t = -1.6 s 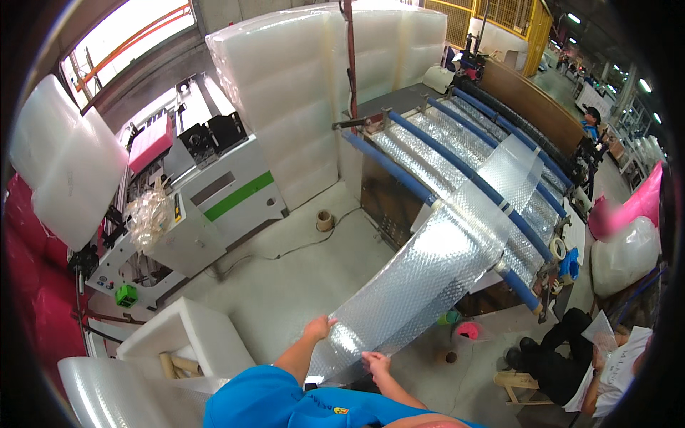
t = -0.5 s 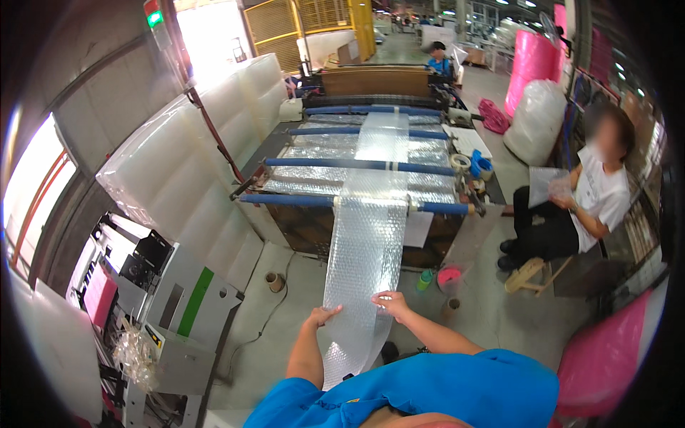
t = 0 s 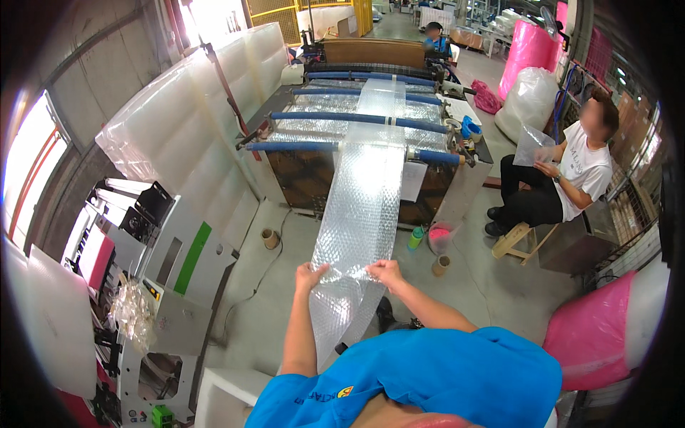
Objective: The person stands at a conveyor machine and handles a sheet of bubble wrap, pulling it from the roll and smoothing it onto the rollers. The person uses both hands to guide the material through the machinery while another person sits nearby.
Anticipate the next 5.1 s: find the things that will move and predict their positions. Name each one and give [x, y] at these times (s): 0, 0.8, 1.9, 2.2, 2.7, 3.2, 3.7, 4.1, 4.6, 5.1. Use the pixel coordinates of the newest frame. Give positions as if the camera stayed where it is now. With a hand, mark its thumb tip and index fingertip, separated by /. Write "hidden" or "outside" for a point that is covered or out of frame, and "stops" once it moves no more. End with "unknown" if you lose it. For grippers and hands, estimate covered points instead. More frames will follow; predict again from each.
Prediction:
long clear bubble wrap sheet: [362, 209] [366, 208] [356, 187] [366, 179] [369, 187] [360, 205] [358, 215] [364, 201] [367, 189] [366, 179]
left hand: [327, 265]/[312, 267] [323, 271]/[319, 276] [326, 237]/[327, 246] [333, 212]/[331, 221] [344, 226]/[330, 227] [334, 255]/[317, 252] [315, 259]/[310, 261] [324, 266]/[314, 267] [332, 253]/[324, 261] [334, 207]/[326, 216]
right hand: [366, 269]/[370, 269] [371, 275]/[373, 277] [370, 235]/[373, 238] [377, 206]/[380, 209] [372, 237]/[374, 237] [363, 240]/[370, 238] [366, 263]/[369, 257] [365, 269]/[369, 271] [371, 252]/[376, 254] [376, 201]/[380, 205]

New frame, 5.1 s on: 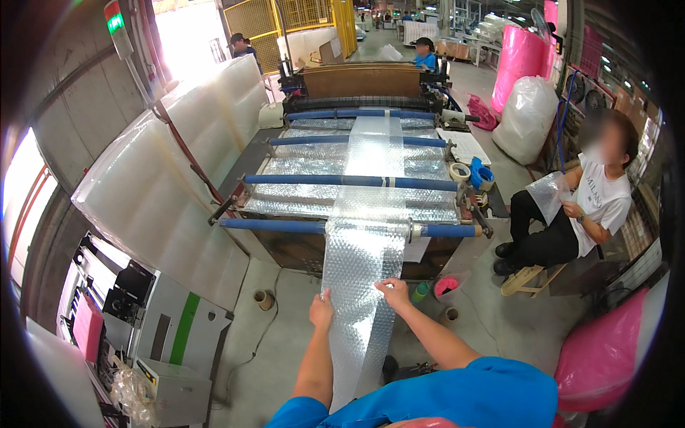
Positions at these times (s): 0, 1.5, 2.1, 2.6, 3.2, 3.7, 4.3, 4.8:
long clear bubble wrap sheet: [364, 257] [360, 305] [365, 276] [363, 262] [363, 269] [360, 303] [358, 312] [363, 294]
left hand: [328, 293]/[320, 299] [312, 359]/[309, 360] [325, 359]/[324, 365] [327, 321]/[326, 327] [330, 314]/[324, 317] [334, 351]/[318, 345] [326, 366]/[308, 363] [328, 365]/[316, 363]
right hand: [377, 285]/[382, 287] [372, 364]/[378, 366] [373, 362]/[378, 363] [376, 321]/[380, 321] [380, 300]/[385, 294] [367, 372]/[369, 367] [368, 365]/[375, 364] [372, 365]/[379, 363]

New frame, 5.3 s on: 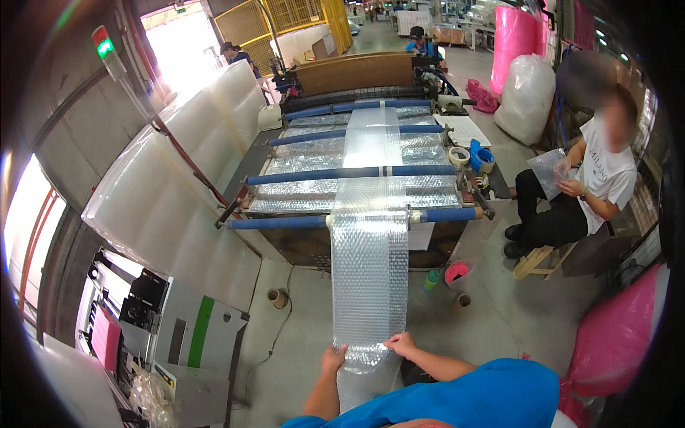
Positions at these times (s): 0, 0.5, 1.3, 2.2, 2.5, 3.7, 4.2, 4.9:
long clear bubble wrap sheet: [370, 262] [369, 248] [365, 292] [367, 296] [370, 282] [362, 245] [361, 271] [363, 307]
left hand: [346, 346]/[332, 346] [347, 292]/[335, 298] [330, 361]/[317, 357] [326, 357]/[326, 359] [331, 355]/[330, 358] [329, 289]/[330, 297] [340, 362]/[327, 357] [322, 368]/[313, 367]
right hand: [383, 343]/[387, 342] [386, 288]/[389, 287] [379, 367]/[381, 368] [383, 363]/[388, 362] [384, 362]/[389, 359] [382, 288]/[385, 288] [370, 363]/[377, 361] [374, 361]/[382, 360]

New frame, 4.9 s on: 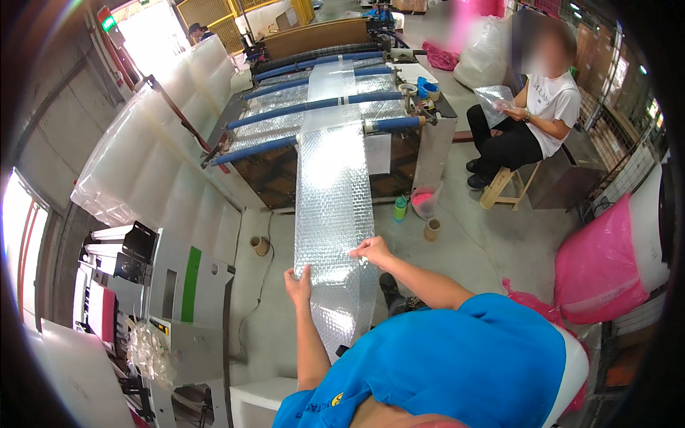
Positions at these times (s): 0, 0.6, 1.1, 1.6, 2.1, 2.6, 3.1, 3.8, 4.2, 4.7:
long clear bubble wrap sheet: [334, 201] [334, 194] [338, 183] [337, 171] [333, 173] [334, 192] [334, 197] [339, 182] [338, 178] [336, 171]
left hand: [305, 267]/[297, 271] [309, 271]/[310, 283] [318, 266]/[317, 279] [312, 216]/[310, 228] [319, 225]/[311, 234] [320, 259]/[307, 262] [310, 266]/[307, 270] [327, 274]/[320, 285] [323, 251]/[318, 264] [311, 199]/[310, 213]
right hand: [351, 253]/[359, 253] [354, 258]/[359, 258] [357, 252]/[360, 252] [355, 195]/[358, 195] [352, 211]/[353, 209] [350, 248]/[354, 246] [352, 246]/[357, 245] [362, 261]/[368, 261] [359, 233]/[364, 233] [352, 182]/[357, 183]

